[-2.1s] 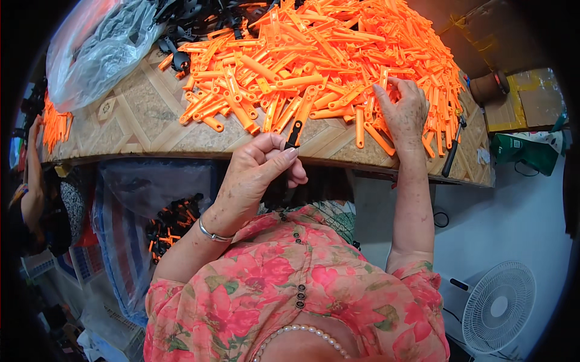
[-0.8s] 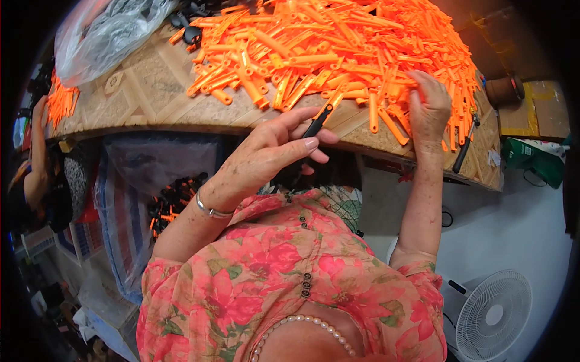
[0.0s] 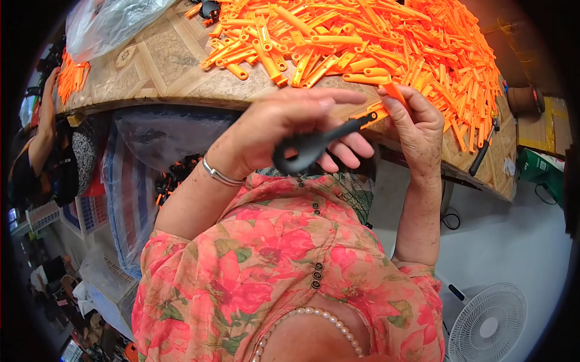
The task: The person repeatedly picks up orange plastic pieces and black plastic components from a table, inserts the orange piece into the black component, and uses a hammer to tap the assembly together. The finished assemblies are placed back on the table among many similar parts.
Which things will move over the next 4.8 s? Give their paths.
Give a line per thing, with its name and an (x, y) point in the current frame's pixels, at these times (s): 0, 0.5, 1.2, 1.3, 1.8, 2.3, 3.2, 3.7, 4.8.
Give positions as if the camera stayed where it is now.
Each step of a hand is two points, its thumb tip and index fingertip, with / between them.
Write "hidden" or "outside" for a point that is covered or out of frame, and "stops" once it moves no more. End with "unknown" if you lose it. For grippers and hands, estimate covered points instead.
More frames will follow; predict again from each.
black pasta server with orange handle half: (322, 142) (296, 77) (298, 85) (298, 85) (299, 86) (297, 88) (304, 90) (301, 98) (312, 142)
orange plastic handle piece: (395, 95) (375, 105) (354, 113) (354, 114) (352, 115) (349, 117) (351, 132) (348, 133) (339, 102)
small hammer with black grip: (483, 150) (483, 150) (483, 150) (483, 150) (483, 150) (483, 150) (483, 150) (483, 150) (488, 139)
left hand: (335, 94)/(362, 101) (327, 90)/(343, 86) (327, 100)/(344, 94) (328, 101)/(344, 95) (329, 104)/(345, 99) (333, 114)/(345, 101) (336, 131)/(346, 111) (331, 128)/(342, 102) (325, 132)/(330, 125)
right hand: (386, 98)/(382, 88) (373, 110)/(373, 96) (354, 121)/(359, 102) (355, 121)/(360, 102) (353, 125)/(358, 106) (347, 126)/(352, 107) (343, 140)/(344, 132) (337, 136)/(341, 125) (477, 142)/(487, 137)

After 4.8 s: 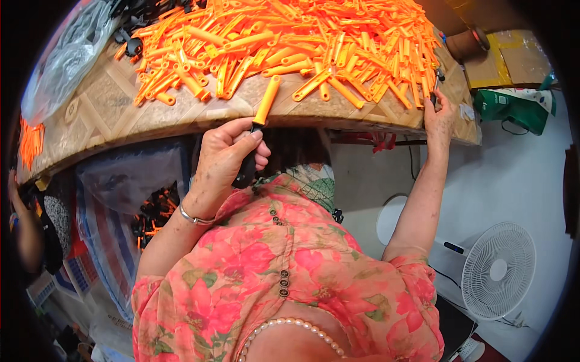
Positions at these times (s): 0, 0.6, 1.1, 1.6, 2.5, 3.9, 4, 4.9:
black pasta server with orange handle half: (251, 145) (257, 144) (259, 144) (239, 146) hidden hidden hidden hidden
orange plastic handle piece: (267, 100) (266, 94) (266, 93) (252, 91) hidden hidden hidden hidden
small hammer with black grip: (436, 92) (329, 125) (300, 125) (411, 114) (450, 105) stops
orange plastic handle halves: hidden hidden hidden hidden (321, 87) (317, 97) (320, 94) (316, 73)
left hand: (260, 132)/(265, 124) (264, 126)/(273, 125) (264, 124)/(274, 124) (239, 116)/(270, 107) (129, 244)/(132, 242) (269, 9)/outside (268, 10)/outside (301, 58)/(298, 49)
right hand: (426, 99)/(436, 91) (342, 158)/(341, 121) (322, 152)/(309, 119) (412, 118)/(420, 95) (445, 106)/(455, 96) (306, 102)/(315, 74) (312, 95)/(319, 70) (312, 73)/(308, 50)

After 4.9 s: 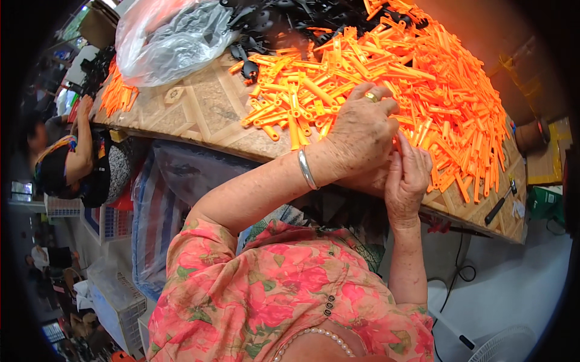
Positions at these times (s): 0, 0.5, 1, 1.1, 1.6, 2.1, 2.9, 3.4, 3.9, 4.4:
black pasta server head: (249, 69) (247, 62) (238, 55) (232, 55) (335, 119) (358, 143) (340, 149) (346, 152) stops
orange plastic handle halves: (397, 145) (394, 149) (399, 145) (398, 146) (399, 155) (397, 167) (386, 174) (388, 174) (393, 183) (392, 184)
left hand: (390, 138)/(390, 129) (259, 61)/(253, 55) (246, 61)/(244, 61) (232, 57)/(237, 58) (299, 94)/(324, 108) (326, 109)/(343, 130) (367, 164)/(378, 159) (370, 172)/(377, 168) stops
right hand: (395, 153)/(398, 131) (395, 156)/(392, 135) (395, 155)/(392, 137) (394, 155)/(392, 140) (392, 162)/(392, 158) (401, 183)/(395, 184) (386, 188)/(387, 182) (385, 189)/(386, 171) (388, 195)/(390, 176) (384, 195)/(387, 177)

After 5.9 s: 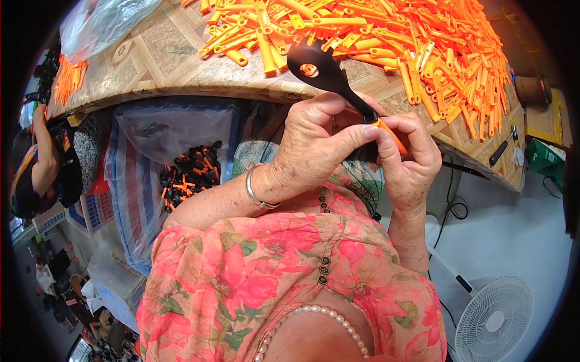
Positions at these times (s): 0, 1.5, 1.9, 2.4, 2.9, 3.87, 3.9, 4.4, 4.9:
small hammer with black grip: (503, 146) (503, 146) (503, 146) (503, 146) (505, 147) (426, 132) (417, 130) (405, 131) (387, 133)
black pasta server head: (332, 77) (351, 128) (334, 104) (313, 79) (330, 158) (330, 145) stops
orange plastic handle halves: (391, 137) (381, 136) (385, 124) (380, 125) (359, 109) (353, 90) (352, 89) (350, 86) (348, 81)
left hand: (373, 133)/(378, 108) (353, 147)/(357, 96) (357, 115)/(363, 102) (352, 113)/(355, 105) (351, 129)/(351, 143) (342, 116)/(355, 124) (342, 116)/(355, 124) (343, 113)/(356, 121) (342, 107)/(353, 117)
right hand: (376, 128)/(383, 122) (369, 130)/(378, 121) (374, 119)/(380, 112) (364, 118)/(375, 116) (494, 146)/(502, 145) (425, 150)/(432, 124) (412, 150)/(420, 122) (404, 149)/(408, 119) (393, 155)/(389, 124)

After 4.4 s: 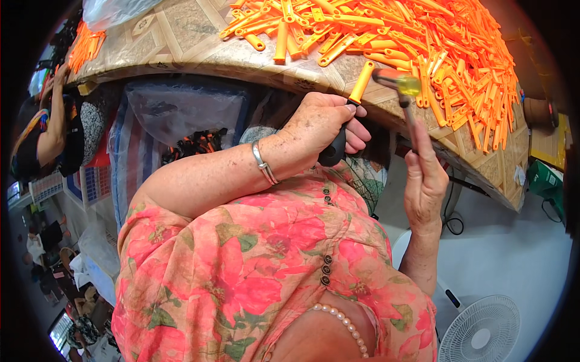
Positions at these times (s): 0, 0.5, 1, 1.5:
small hammer with black grip: (411, 129) (393, 130) stops
right hand: (409, 148)/(415, 117) (397, 154)/(396, 122) (401, 154)/(403, 122) (395, 155)/(396, 124)

